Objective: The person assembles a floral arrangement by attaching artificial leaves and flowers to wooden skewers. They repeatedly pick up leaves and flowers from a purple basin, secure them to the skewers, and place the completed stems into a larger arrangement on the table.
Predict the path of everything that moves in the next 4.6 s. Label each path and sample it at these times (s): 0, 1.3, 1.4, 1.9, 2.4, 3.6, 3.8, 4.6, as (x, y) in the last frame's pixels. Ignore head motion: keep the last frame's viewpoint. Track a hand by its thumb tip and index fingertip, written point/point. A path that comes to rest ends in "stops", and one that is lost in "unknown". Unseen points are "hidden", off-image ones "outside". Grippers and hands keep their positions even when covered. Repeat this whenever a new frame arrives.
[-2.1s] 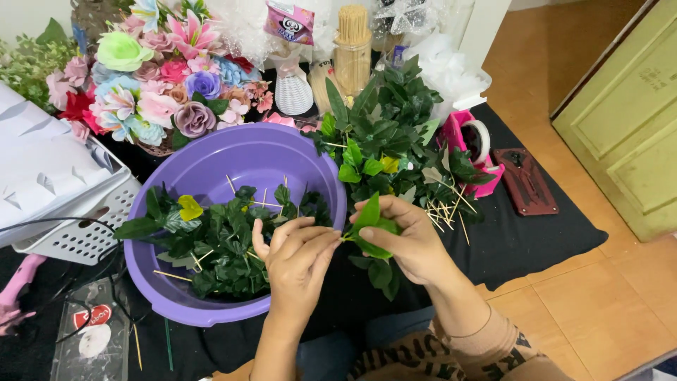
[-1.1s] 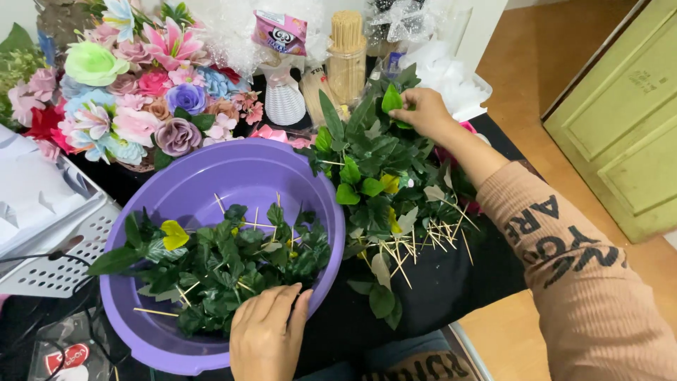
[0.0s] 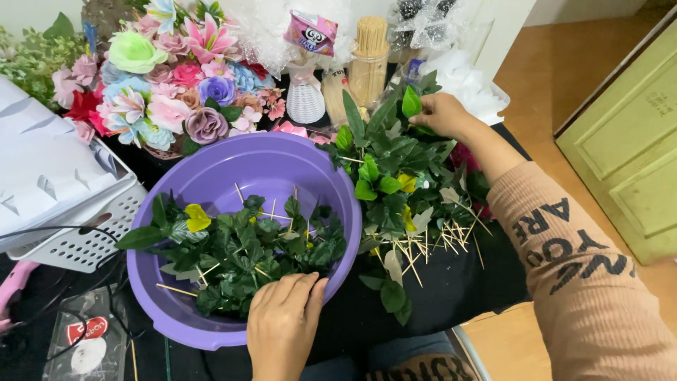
bright green leaf sprig on a skewer: (414, 107) (427, 119) stops
yellow flower on a skewer: hidden hidden hidden (250, 178) (312, 229) (304, 248) (305, 244) (310, 252)
left hand: (325, 280)/(316, 275) (334, 286)/(314, 309) (334, 286)/(313, 307) (321, 283)/(314, 274) (305, 243)/(303, 235) (310, 248)/(305, 237) (307, 247)/(303, 235) (315, 253)/(313, 239)
right hand: (409, 121)/(433, 115) (247, 199)/(236, 203) (252, 196)/(252, 197) (283, 185)/(281, 182) (313, 252)/(320, 249) (315, 248)/(306, 233) (316, 241)/(313, 233) (318, 258)/(313, 222)

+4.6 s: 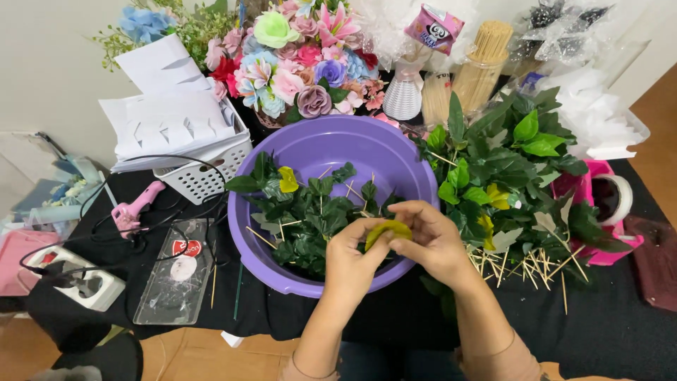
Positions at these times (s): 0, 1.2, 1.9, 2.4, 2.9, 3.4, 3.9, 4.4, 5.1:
yellow flower on a skewer: (387, 232) (470, 238) (518, 122) (514, 127) (511, 123) (506, 133) (517, 137) stops
yellow flower on a skewer: (287, 180) (287, 180) (287, 180) (287, 180) (287, 180) (287, 180) (287, 180) (286, 157) (379, 241)
left hand: (389, 236)/(390, 223) (413, 324)/(421, 319) (413, 296)/(410, 282) (411, 294)/(409, 283) (410, 292)/(408, 282) (409, 291)/(407, 280) (408, 295)/(405, 286) (405, 296)/(402, 291) (380, 241)/(377, 230)
right hand: (389, 243)/(393, 207) (475, 232)/(473, 230) (517, 120)/(525, 123) (513, 125)/(519, 124) (511, 122)/(515, 122) (507, 137)/(510, 121) (371, 152)/(373, 155) (292, 174)/(287, 162) (378, 240)/(382, 234)

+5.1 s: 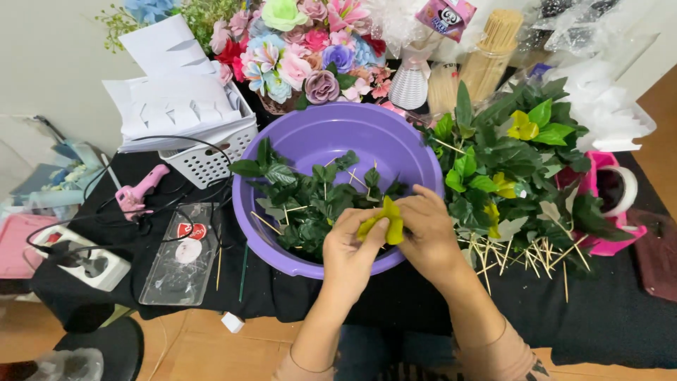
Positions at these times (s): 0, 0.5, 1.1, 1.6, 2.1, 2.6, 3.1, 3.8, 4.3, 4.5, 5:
yellow flower on a skewer: (385, 221) (373, 207) (384, 208) (383, 208) (368, 204) (379, 204) (381, 211) (378, 191) (371, 201) (373, 202) (376, 196)
left hand: (386, 222)/(383, 212) (377, 207)/(378, 200) (380, 206)/(384, 209) (383, 209)/(385, 208) (369, 203)/(374, 202) (370, 209)/(362, 194) (394, 219)/(394, 200) (386, 212)/(387, 208) (376, 211)/(382, 208) stops
right hand: (383, 223)/(387, 217) (381, 208)/(379, 198) (390, 198)/(384, 204) (394, 194)/(387, 204) (378, 217)/(375, 205) (386, 212)/(381, 217) (392, 218)/(381, 220) (388, 213)/(381, 208) (384, 214)/(384, 206) (379, 219)/(385, 211) (381, 216)/(381, 213)

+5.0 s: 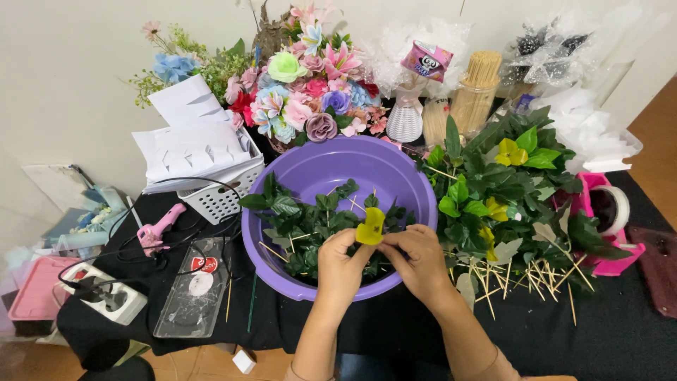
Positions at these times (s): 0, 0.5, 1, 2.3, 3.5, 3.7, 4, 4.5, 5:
yellow flower on a skewer: (371, 226) (373, 230) (369, 225) (375, 234) (388, 226) (392, 226) (400, 228) (392, 237) (396, 229)
left hand: (375, 237)/(378, 240) (374, 239)/(379, 238) (374, 234)/(379, 241) (376, 238)/(379, 240) (390, 241)/(394, 242) (393, 243)/(396, 244) (393, 244)/(395, 244) (386, 254)/(394, 249) (393, 248)/(398, 244)
right hand: (379, 245)/(378, 242) (380, 246)/(380, 245) (378, 244)/(377, 242) (385, 243)/(383, 243) (394, 247)/(390, 242) (396, 246)/(392, 243) (396, 247)/(395, 244) stops

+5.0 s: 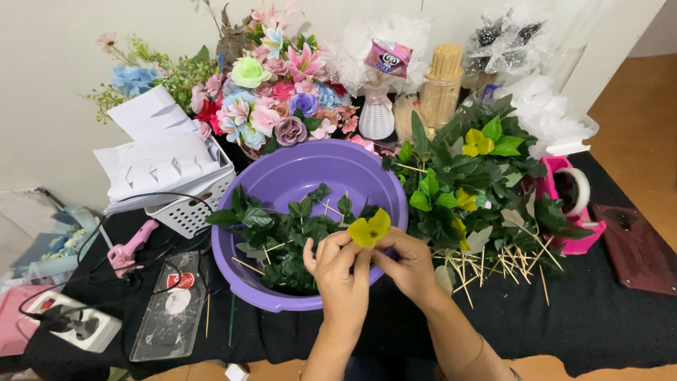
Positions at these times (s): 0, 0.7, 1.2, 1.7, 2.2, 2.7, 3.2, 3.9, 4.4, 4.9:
yellow flower on a skewer: (369, 230) (371, 231) (370, 230) (369, 234) (360, 232) (369, 234) (375, 237) (366, 242) (371, 240) (374, 243)

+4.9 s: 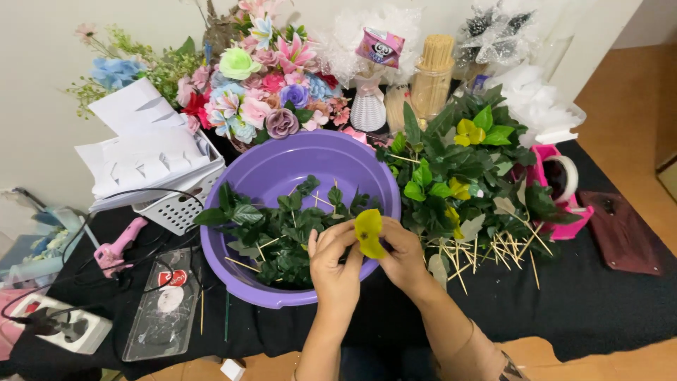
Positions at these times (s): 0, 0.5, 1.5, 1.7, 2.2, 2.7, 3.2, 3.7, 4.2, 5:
yellow flower on a skewer: (369, 233) (380, 238) (405, 278) (399, 280) (539, 218) (519, 128) (496, 121) (481, 135) (473, 135) (466, 141)
left hand: (364, 241)/(367, 236) (369, 240)/(374, 232) (416, 287)/(400, 265) (392, 277)/(385, 259) (415, 297)/(416, 300) (391, 275)/(399, 266) (394, 279)/(399, 272) (394, 279)/(400, 273) (396, 278)/(402, 273) (385, 281)/(382, 295)
right hand: (364, 242)/(361, 233) (391, 236)/(398, 193) (408, 274)/(420, 249) (408, 277)/(416, 251) (542, 213)/(545, 193) (514, 128)/(515, 112) (489, 120)/(492, 109) (475, 133)/(474, 124) (472, 144)/(468, 129) (353, 213)/(346, 211)

